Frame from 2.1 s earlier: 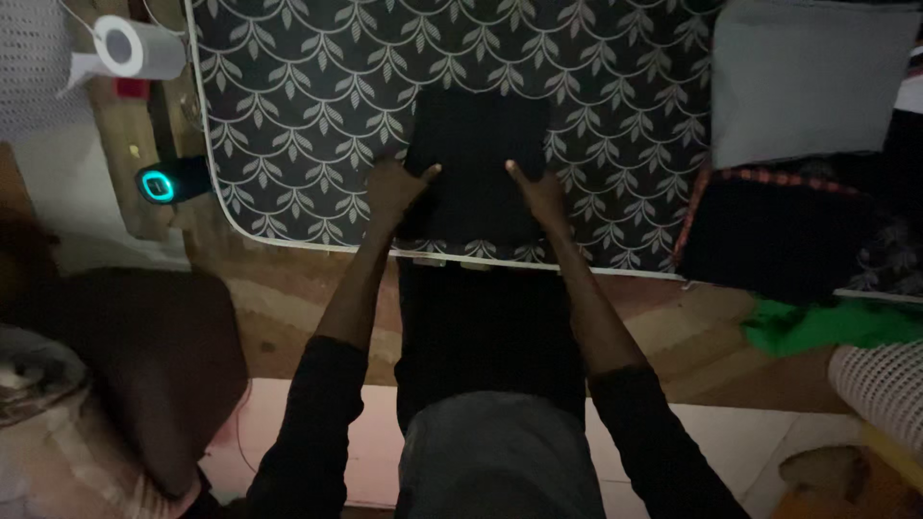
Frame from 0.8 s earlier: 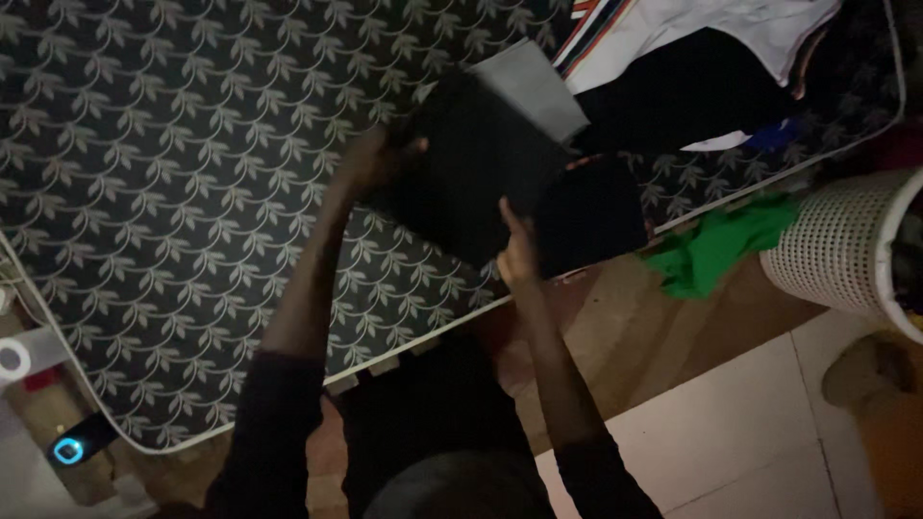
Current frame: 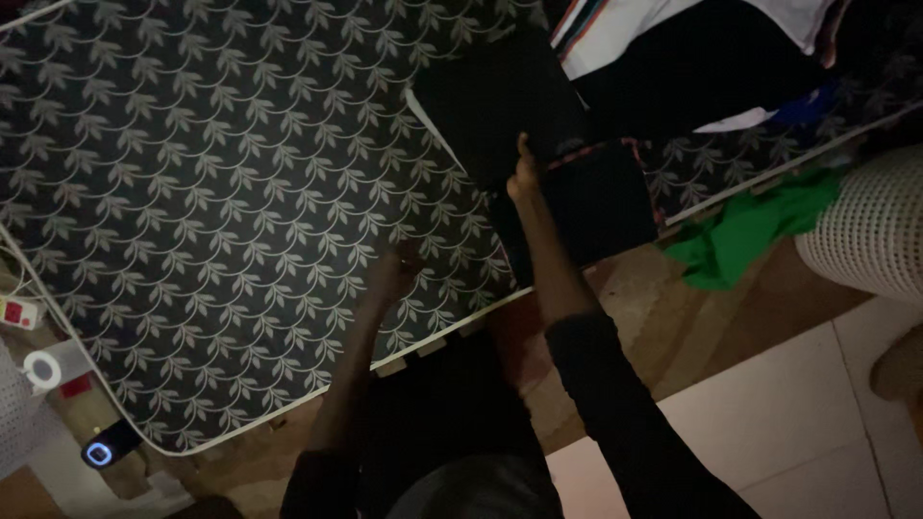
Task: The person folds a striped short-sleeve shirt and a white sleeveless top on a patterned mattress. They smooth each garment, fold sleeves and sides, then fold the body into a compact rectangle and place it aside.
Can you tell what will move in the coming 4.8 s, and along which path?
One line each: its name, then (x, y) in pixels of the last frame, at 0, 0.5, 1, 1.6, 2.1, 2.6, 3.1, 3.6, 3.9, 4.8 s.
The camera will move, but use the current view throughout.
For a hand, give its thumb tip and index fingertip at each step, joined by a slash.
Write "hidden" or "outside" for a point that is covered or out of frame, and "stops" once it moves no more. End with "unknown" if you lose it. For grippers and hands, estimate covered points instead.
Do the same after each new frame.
folded black garment: (499, 107) (510, 124) stops
striped short-sleeve shirt: (663, 20) (663, 20) (663, 20) outside (459, 219) (329, 356) (301, 357) (296, 365) (286, 367) (275, 348)
left hand: (420, 266)/(416, 257) (461, 240)/(457, 236) (451, 265)/(450, 251) (433, 272)/(429, 269) (396, 271)/(408, 274) (187, 409)/(202, 393) (231, 416)/(212, 405) (232, 394)/(246, 388) (186, 374)/(208, 373) (262, 356)/(272, 338)
right hand: (521, 131)/(526, 127) (546, 149)/(572, 139) (727, 4)/(738, 21) outside (418, 280)/(417, 281) (416, 310)/(424, 269) (393, 349)/(394, 330) (409, 370)/(413, 370) (401, 373)/(410, 371) (267, 268)/(249, 256)

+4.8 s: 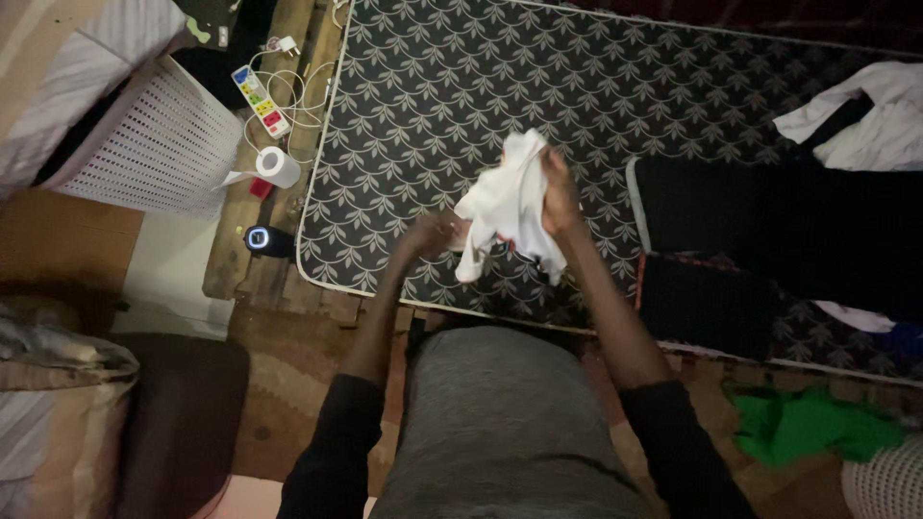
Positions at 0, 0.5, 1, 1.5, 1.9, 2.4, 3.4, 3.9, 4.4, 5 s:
striped short-sleeve shirt: (509, 205) (492, 190) (456, 197) (495, 230) (478, 249) (485, 242) (485, 263) (489, 258) (470, 237) (499, 263)
left hand: (458, 217)/(468, 213) (441, 169)/(467, 177) (385, 159)/(392, 159) (496, 216)/(488, 166) (497, 177)/(499, 187) (582, 271)/(590, 259) (424, 235)/(420, 235) (423, 190)/(431, 202) (530, 231)/(538, 206) (567, 264)/(576, 262)
right hand: (539, 157)/(528, 145) (535, 162)/(541, 157) (516, 193)/(513, 188) (532, 139)/(507, 164) (509, 228)/(501, 228) (489, 229)/(481, 226) (483, 324)/(478, 314) (535, 317)/(530, 295) (525, 243)/(513, 235) (497, 246)/(488, 247)

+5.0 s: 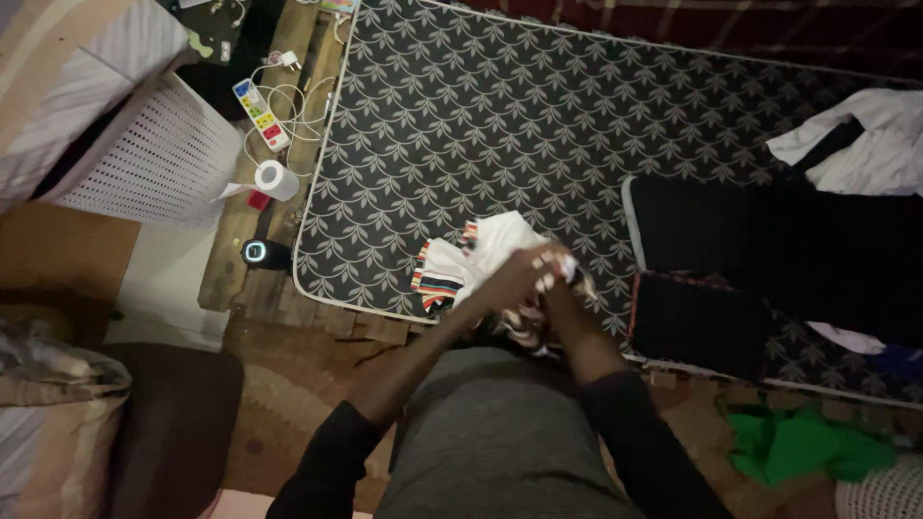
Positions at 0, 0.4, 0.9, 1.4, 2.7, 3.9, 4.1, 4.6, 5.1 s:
striped short-sleeve shirt: (493, 267) (474, 234) (468, 238) (500, 226) (494, 288) (470, 163) (474, 173) (470, 172) (461, 167)
left hand: (559, 269)/(568, 267) (385, 168)/(387, 165) (441, 165)/(440, 147) (429, 234)/(435, 233) (358, 296)/(374, 281) (421, 261)/(413, 267) (460, 252)/(459, 231) (466, 302)/(461, 282) (342, 212)/(331, 215)
right hand: (492, 250)/(483, 250) (571, 224)/(562, 230) (534, 230)/(530, 208) (582, 187)/(571, 174) (633, 313)/(621, 315) (543, 283)/(552, 270) (538, 276)/(543, 261) (546, 278)/(548, 278) (590, 258)/(581, 265)

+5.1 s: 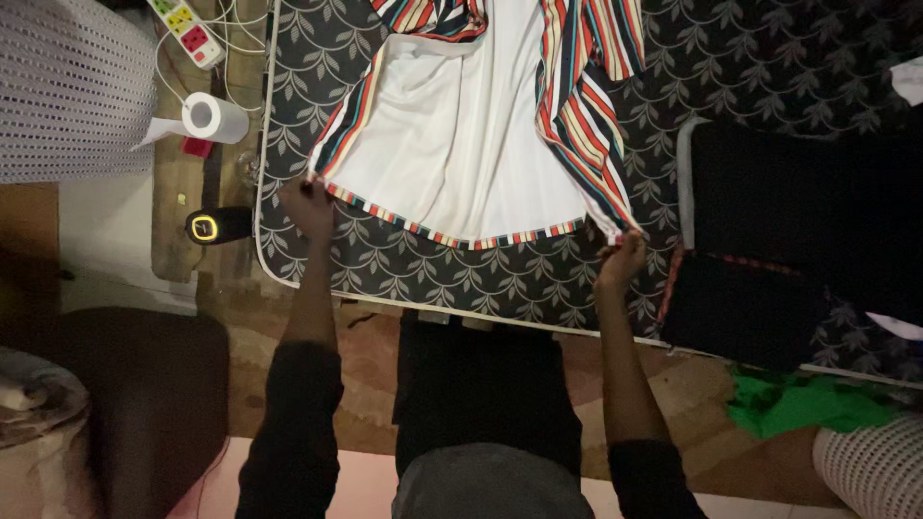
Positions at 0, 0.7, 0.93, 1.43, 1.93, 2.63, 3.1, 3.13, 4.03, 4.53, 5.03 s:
striped short-sleeve shirt: (476, 108) (517, 142) (518, 131) (500, 172) (487, 171) (498, 125) (493, 116) (492, 117) (493, 109) (480, 99) (478, 122)
left hand: (321, 175)/(308, 177) (419, 269)/(408, 239) (403, 235)/(395, 225) (356, 290)/(350, 285) (341, 282)/(334, 277) (367, 5)/outside (349, 21)/(340, 14) (349, 22)/(339, 15) (353, 15)/(345, 9) outside unknown
right hand: (637, 230)/(625, 236) (593, 268)/(610, 251) (608, 248)/(618, 227) (619, 309)/(624, 309) (605, 312)/(613, 309) (528, 25)/(540, 8) unknown

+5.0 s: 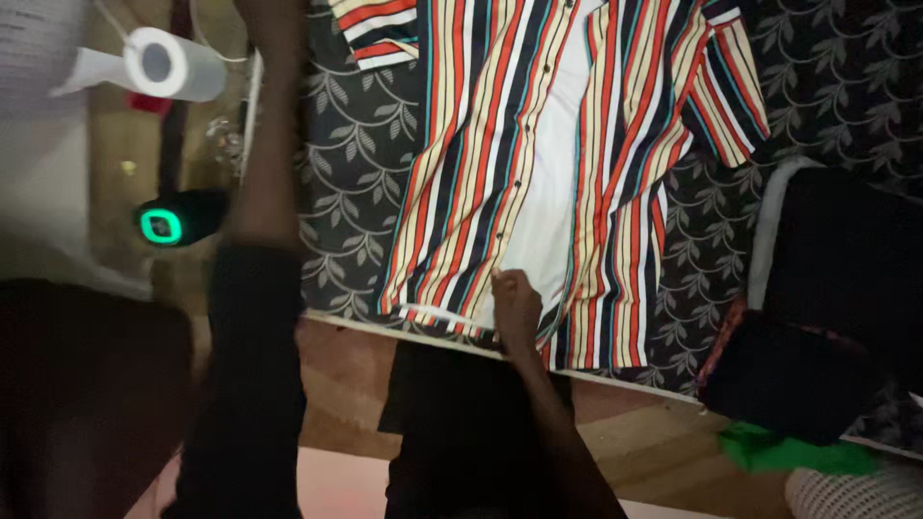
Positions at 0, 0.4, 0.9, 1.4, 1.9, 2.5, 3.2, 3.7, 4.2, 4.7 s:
striped short-sleeve shirt: (541, 151) (545, 169) (546, 185) (550, 195) (541, 180) (536, 134) (542, 145) (552, 140) (535, 151) (506, 157)
right hand: (492, 269)/(501, 274) (504, 301)/(509, 300) (502, 340)/(521, 336) (505, 358)/(516, 348) (517, 318)/(531, 321) (357, 13)/outside (567, 84)/(582, 59) unknown

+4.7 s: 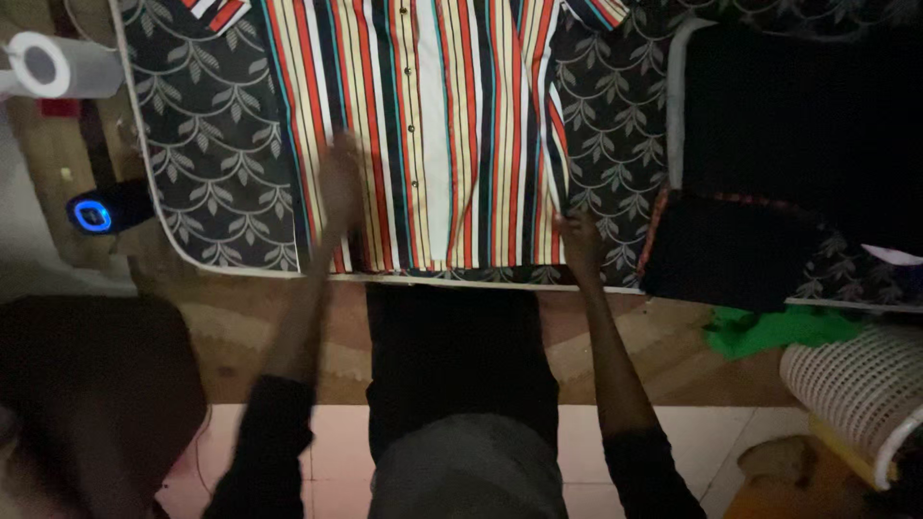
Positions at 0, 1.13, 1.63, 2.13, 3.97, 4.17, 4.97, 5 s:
striped short-sleeve shirt: (421, 94) (429, 83) (455, 52) (465, 50) (461, 61) (459, 57) (427, 136) (425, 138)
left hand: (369, 160)/(364, 146) (443, 233)/(426, 221) (473, 129)/(468, 122) (477, 144)/(473, 127) (465, 158)/(465, 138) (461, 157)/(460, 137) (409, 293)/(411, 284) (424, 306)/(423, 292)
right hand: (557, 214)/(559, 225) (562, 242)/(564, 246) outside unknown

